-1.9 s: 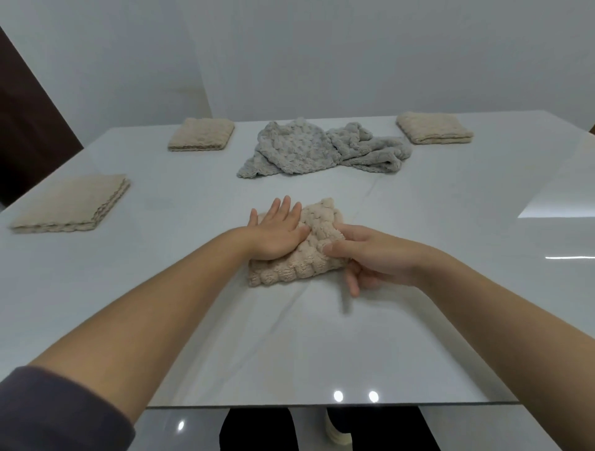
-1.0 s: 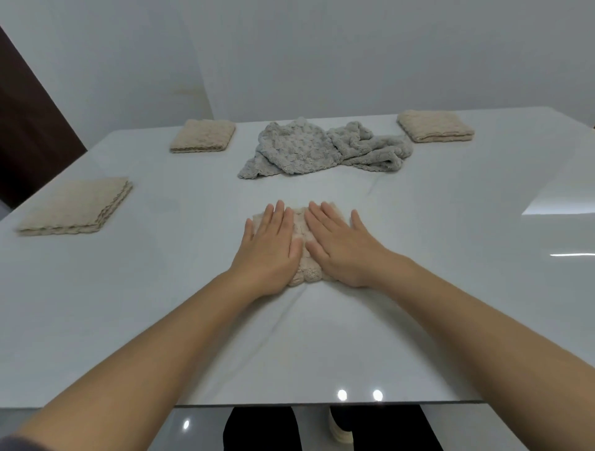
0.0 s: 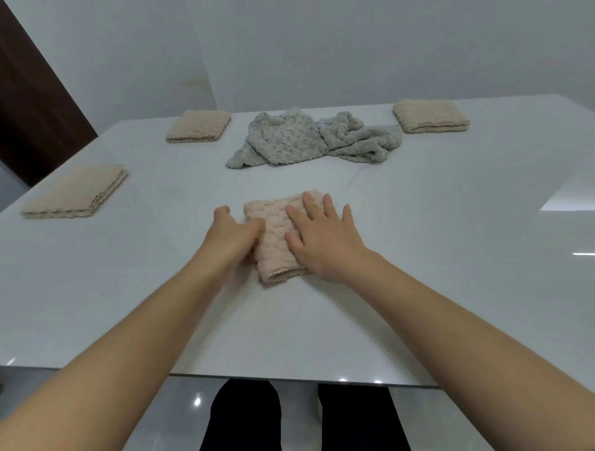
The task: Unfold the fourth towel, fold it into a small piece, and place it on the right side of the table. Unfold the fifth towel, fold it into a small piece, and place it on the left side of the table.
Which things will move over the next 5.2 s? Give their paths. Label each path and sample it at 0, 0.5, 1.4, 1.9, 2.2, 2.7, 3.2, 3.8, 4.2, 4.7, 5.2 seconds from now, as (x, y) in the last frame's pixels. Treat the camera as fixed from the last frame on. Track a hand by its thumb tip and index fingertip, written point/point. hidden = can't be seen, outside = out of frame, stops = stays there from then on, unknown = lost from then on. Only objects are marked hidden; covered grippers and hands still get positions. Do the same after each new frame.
beige textured towel: (290, 234) (338, 201) (485, 193) (546, 189) (572, 188) outside outside stops
gray textured towel: (281, 139) (281, 139) (281, 139) (281, 139) (281, 139) (281, 139) (281, 139) (277, 138) (257, 159) (263, 165) (303, 251)
left hand: (259, 222)/(234, 212) (329, 186)/(344, 181) (490, 203)/(479, 175) (501, 217)/(489, 188) (503, 217)/(489, 188) (502, 215)/(484, 185) (334, 175)/(329, 159) (252, 138)/(255, 140) (230, 162)/(236, 146) (173, 160)/(175, 156) (207, 159)/(208, 166)
right hand: (290, 228)/(290, 201) (378, 177)/(389, 157) (558, 170)/(566, 155) outside (553, 183)/(550, 153) (569, 176)/(562, 153) (376, 169)/(370, 155) (290, 150)/(287, 153) (281, 160)/(280, 159) (327, 115)/(326, 128) (362, 145)/(364, 161)

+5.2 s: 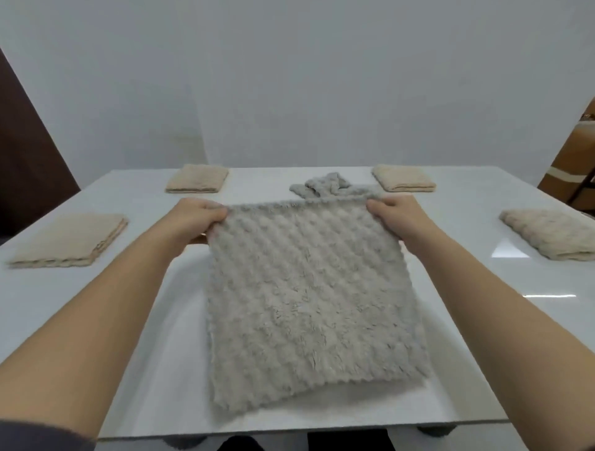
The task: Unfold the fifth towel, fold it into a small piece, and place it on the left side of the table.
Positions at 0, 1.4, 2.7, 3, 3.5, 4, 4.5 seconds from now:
gray textured towel: (311, 298) (305, 274) (305, 270) (307, 268) (308, 264) (312, 258) (309, 267)
left hand: (229, 211)/(230, 218) (258, 321)/(275, 312) (246, 238)/(247, 234) (246, 234)/(243, 233) (242, 235)/(242, 234) (243, 221)/(252, 225) (244, 230)/(233, 212)
right hand: (366, 203)/(368, 216) (360, 315)/(339, 299) (361, 246)/(365, 243) (367, 232)/(373, 234) (372, 234)/(372, 237) (371, 222)/(367, 226) (362, 236)/(373, 223)

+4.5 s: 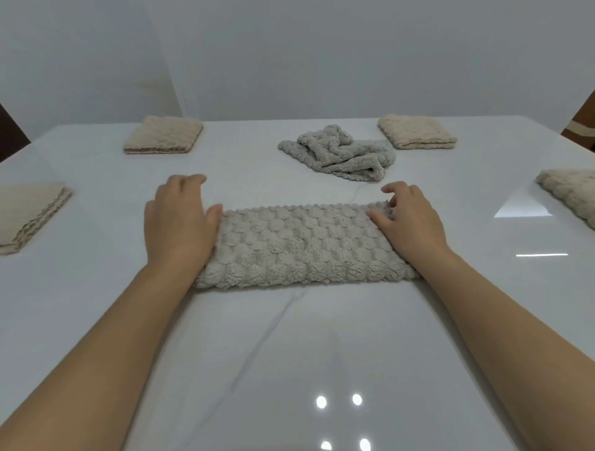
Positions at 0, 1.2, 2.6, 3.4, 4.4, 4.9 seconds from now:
gray textured towel: (303, 245) (295, 245) (289, 245) (293, 246) (314, 249) (316, 251)
left hand: (217, 202)/(201, 179) (243, 234)/(232, 205) (220, 230)/(203, 204) (215, 230)/(210, 236) (272, 208)/(279, 223) (289, 244)/(286, 213)
right hand: (369, 208)/(383, 190) (307, 233)/(314, 203) (346, 221)/(357, 195) (266, 235)/(277, 205) (326, 224)/(329, 228) (339, 231)/(354, 212)

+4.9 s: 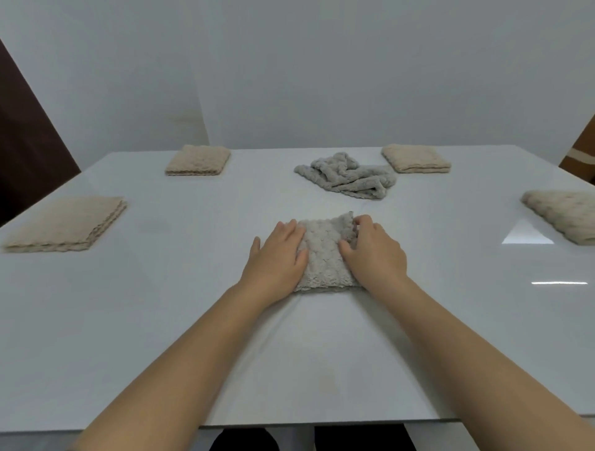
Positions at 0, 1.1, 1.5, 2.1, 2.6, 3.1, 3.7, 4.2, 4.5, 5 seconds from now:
gray textured towel: (326, 253) (317, 259) (303, 261) (297, 263) (287, 261) (289, 264) (291, 262) (293, 265) (282, 266) (277, 257)
left hand: (304, 245)/(301, 222) (292, 253)/(273, 251) (276, 256)/(263, 250) (294, 240)/(290, 211) (289, 246)/(281, 223) (290, 248)/(282, 224) (290, 246)/(283, 218) (289, 253)/(282, 223) (259, 286)/(258, 228) (275, 253)/(262, 224)
right hand: (345, 236)/(358, 222) (311, 234)/(310, 219) (295, 236)/(291, 220) (325, 223)/(319, 215) (303, 279)/(314, 282) (318, 288)/(326, 278) (336, 236)/(337, 246) (302, 255)/(308, 228) (319, 230)/(328, 239) (286, 253)/(292, 226)

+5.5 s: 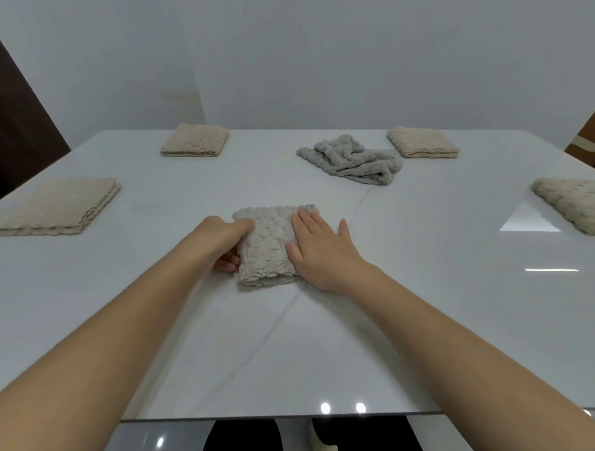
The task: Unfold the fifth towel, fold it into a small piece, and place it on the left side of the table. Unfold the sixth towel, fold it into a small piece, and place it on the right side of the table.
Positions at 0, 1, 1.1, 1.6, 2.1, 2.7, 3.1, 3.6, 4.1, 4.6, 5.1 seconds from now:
gray textured towel: (278, 245) (111, 327) (108, 327) (136, 309) stops
gray textured towel: (351, 160) (351, 160) (351, 160) (351, 160) (351, 156) (346, 207) (323, 202) (298, 107) (281, 223) (277, 211) (275, 216)
left hand: (251, 223)/(244, 241) (68, 293)/(49, 288) (82, 292)/(74, 258) (259, 223)/(255, 194) (337, 177)/(341, 156) (328, 189)/(337, 169) (280, 177)/(285, 165) (228, 43)/(211, 32) (226, 233)/(205, 240) (212, 190)/(204, 199) (216, 203)/(215, 196)
right hand: (290, 240)/(295, 212) (109, 329)/(140, 273) (114, 326)/(141, 272) (306, 216)/(311, 190) (364, 172)/(365, 160) (359, 196)/(362, 181) (341, 196)/(359, 192) (348, 60)/(363, 48) (352, 252)/(363, 245) (331, 178)/(335, 182) (322, 192)/(323, 187)

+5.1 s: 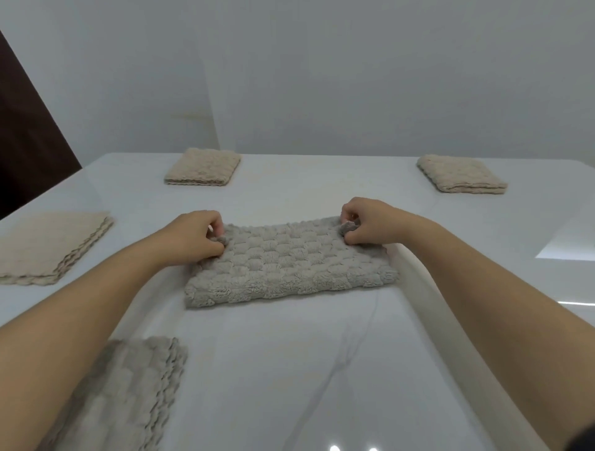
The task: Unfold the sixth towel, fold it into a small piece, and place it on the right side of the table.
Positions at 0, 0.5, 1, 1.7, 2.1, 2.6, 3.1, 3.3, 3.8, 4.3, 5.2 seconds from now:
gray textured towel: (288, 263) (291, 260) (293, 265) (314, 291) (314, 288) (306, 288) (314, 293) (313, 290) (303, 287) (293, 288) (300, 289)
left hand: (219, 247)/(218, 239) (217, 240)/(207, 232) (196, 235)/(191, 219) (233, 239)/(217, 247) (308, 269)/(297, 235) (254, 265)/(224, 241) (242, 277)/(225, 281) (228, 270)/(222, 272) (295, 268)/(291, 239) (239, 264)/(206, 244) (225, 266)/(212, 279)
right hand: (346, 236)/(348, 230) (353, 230)/(369, 227) (379, 225)/(374, 205) (381, 237)/(390, 229) (326, 270)/(330, 239) (363, 265)/(374, 238) (310, 272)/(322, 239) (310, 272)/(321, 239) (321, 271)/(325, 239) (354, 270)/(365, 240) (315, 270)/(323, 234)

